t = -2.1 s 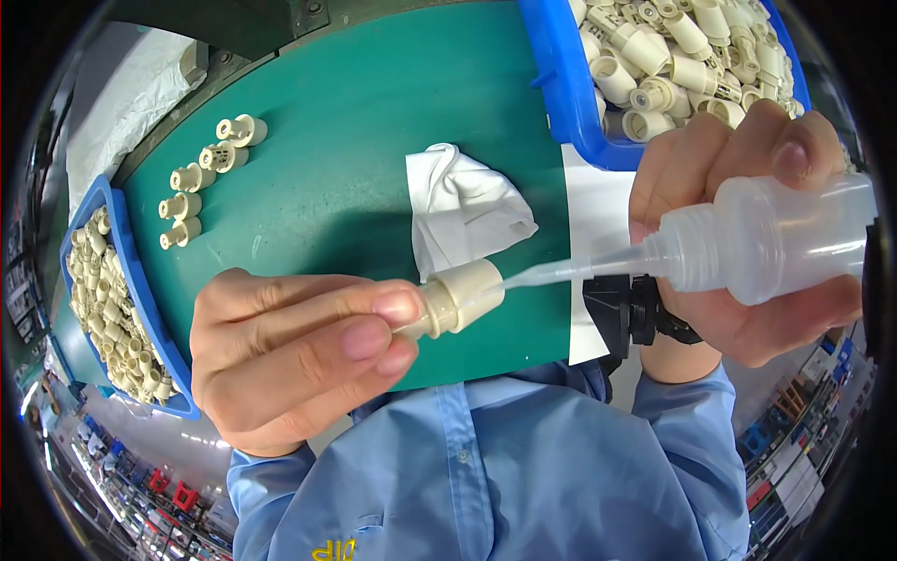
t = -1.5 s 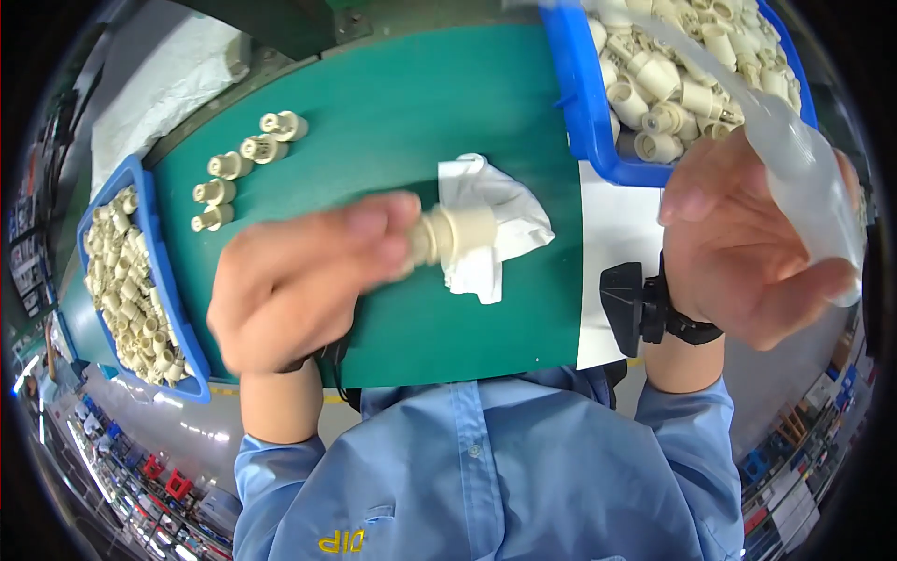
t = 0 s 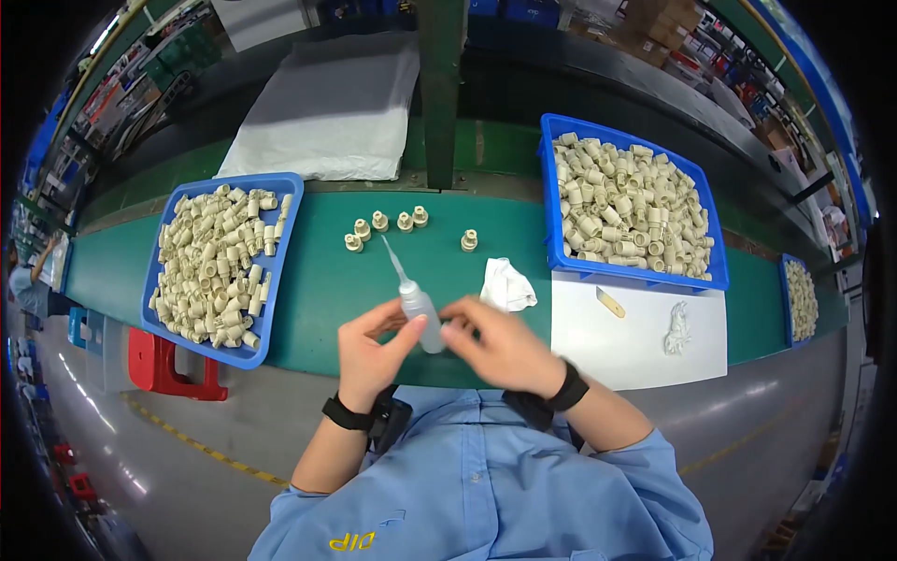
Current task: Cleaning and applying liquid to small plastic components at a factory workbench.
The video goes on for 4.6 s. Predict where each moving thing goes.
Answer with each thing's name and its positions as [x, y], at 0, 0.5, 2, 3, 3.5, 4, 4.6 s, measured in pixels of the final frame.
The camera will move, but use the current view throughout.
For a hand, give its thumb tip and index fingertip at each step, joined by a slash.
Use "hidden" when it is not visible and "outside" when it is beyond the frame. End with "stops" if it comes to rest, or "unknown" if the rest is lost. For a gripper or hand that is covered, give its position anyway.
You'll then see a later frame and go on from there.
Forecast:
translucent squeeze bottle with nozzle: [421, 314] [399, 331] [396, 323] [494, 226] stops
white wiping cloth: [506, 286] [506, 286] [506, 286] [497, 312] [495, 312] [496, 313] [529, 333]
cream plastic socket: [469, 240] [476, 237] [437, 218] [437, 218] [437, 218] [437, 220] [493, 309]
left hand: [420, 320]/[418, 298] [395, 333]/[394, 314] [398, 331]/[389, 309] [499, 243]/[479, 220] [449, 215]/[427, 175] [451, 221]/[438, 187] [480, 292]/[483, 270]
right hand: [457, 316]/[459, 308] [463, 217]/[483, 237] [453, 207]/[457, 217] [517, 320]/[517, 306] [518, 317]/[518, 311] [516, 319]/[519, 312] [545, 324]/[547, 314]

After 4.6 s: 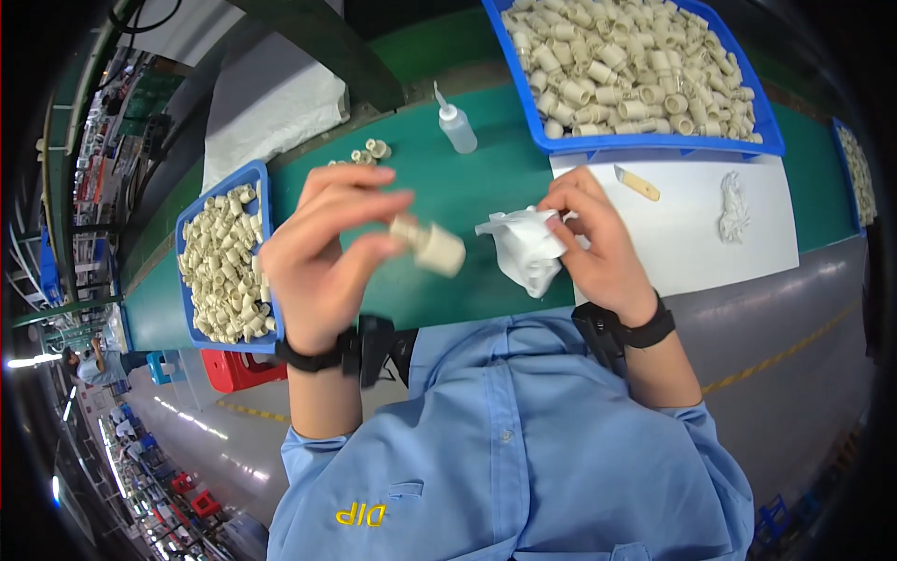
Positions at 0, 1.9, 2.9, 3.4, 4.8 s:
white wiping cloth: [527, 247] [493, 292] [530, 245] hidden [530, 248]
cream plastic socket: [429, 245] hidden [359, 193] [389, 179] hidden
bunch of cream plastic sockets: [364, 154] [364, 154] [364, 154] [364, 153] [241, 135]
left hand: [406, 230]/[401, 203] [461, 272]/[454, 265] [363, 182]/[331, 156] [404, 171]/[382, 132] [218, 122]/[252, 121]
right hand: [540, 233]/[543, 219] [517, 288]/[487, 286] [530, 243]/[536, 239] unknown

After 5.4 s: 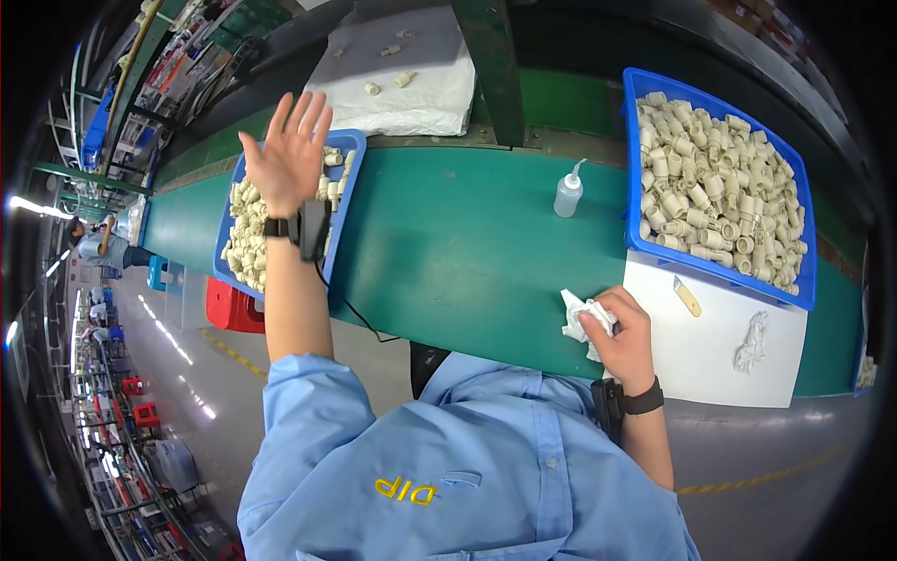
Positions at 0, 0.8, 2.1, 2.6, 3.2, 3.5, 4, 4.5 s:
translucent squeeze bottle with nozzle: [568, 195] [568, 195] [568, 195] [573, 274] [587, 215] [605, 204] [666, 218] [664, 238]
white wiping cloth: [592, 321] [601, 324] [554, 277] stops
cream plastic socket: hidden hidden [482, 295] [477, 300] [525, 224] [528, 206] [531, 212] [538, 220]
left hand: [239, 131]/[291, 95] [308, 268]/[305, 260] [484, 295]/[491, 294] [471, 278]/[485, 290] [518, 213]/[521, 207] [520, 205]/[525, 196] [518, 218]/[517, 201] [523, 221]/[525, 205]

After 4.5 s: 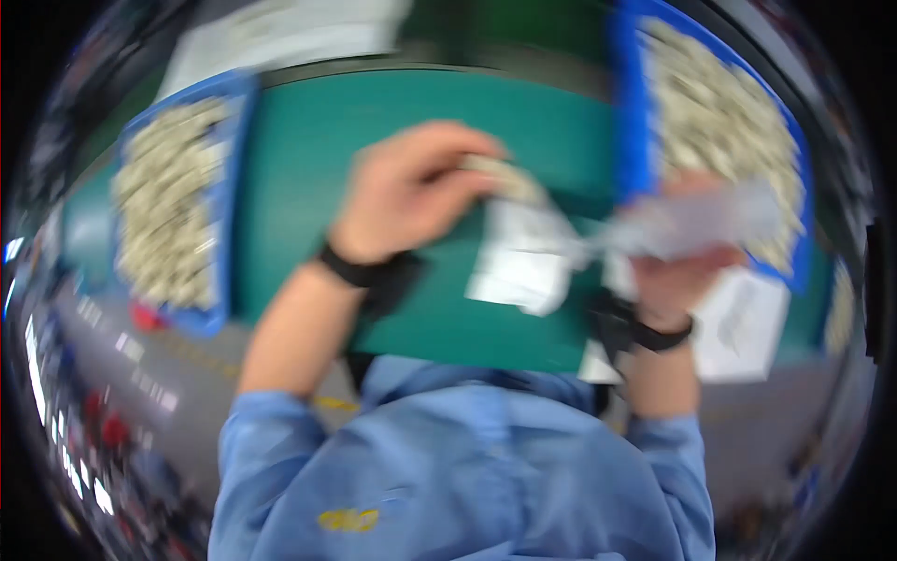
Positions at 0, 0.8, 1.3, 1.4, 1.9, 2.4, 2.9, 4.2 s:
translucent squeeze bottle with nozzle: [687, 222] [673, 190] stops
cream plastic socket: [505, 180] [516, 149] [513, 152] [514, 152] [514, 148] [512, 143] [506, 131] [499, 131]
left hand: [481, 180]/[484, 157] [509, 151]/[500, 134] [505, 147]/[497, 139] [505, 147]/[498, 138] [505, 148]/[498, 135] [503, 153]/[503, 133] [491, 145]/[498, 128] [488, 145]/[491, 130]
right hand: [722, 254]/[661, 179] [709, 206]/[656, 157] [704, 198]/[653, 156] [705, 198]/[653, 156] [704, 193]/[652, 148] stops

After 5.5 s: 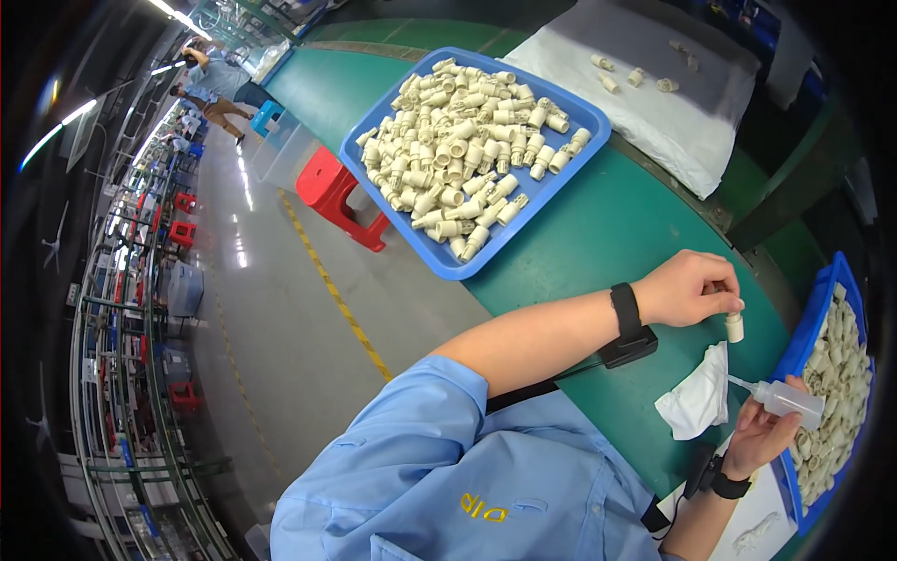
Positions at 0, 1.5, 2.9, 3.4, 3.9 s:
right hand: [801, 417]/[792, 373] [804, 416]/[802, 367] [800, 435]/[801, 378] stops

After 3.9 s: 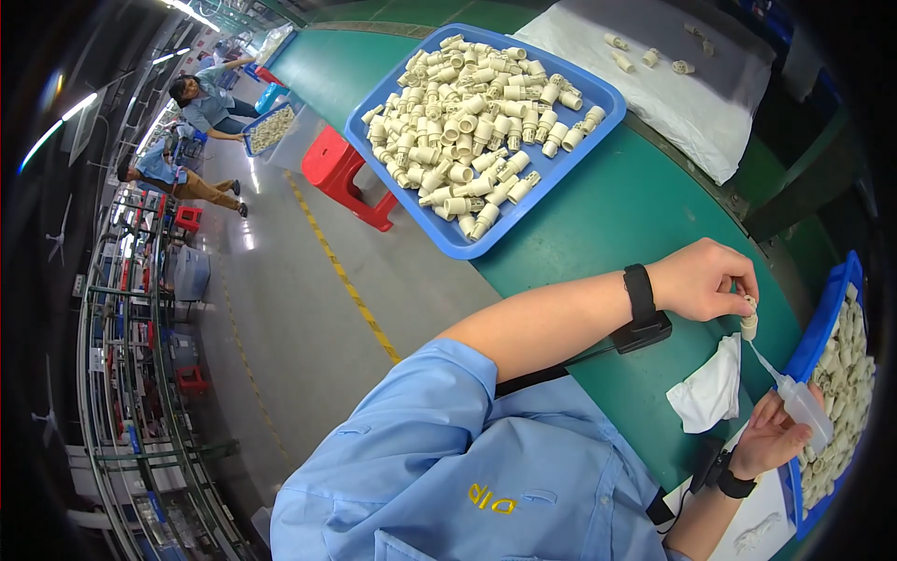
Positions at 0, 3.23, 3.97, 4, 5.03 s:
translucent squeeze bottle with nozzle: [803, 410] hidden [807, 414] [805, 418] [801, 432]
cream plastic socket: [748, 318] [748, 318] [757, 322] [757, 324] [725, 358]
left hand: [743, 313]/[745, 301] [744, 313]/[745, 300] [751, 317]/[753, 304] [749, 315]/[750, 302] [722, 340]/[730, 333]

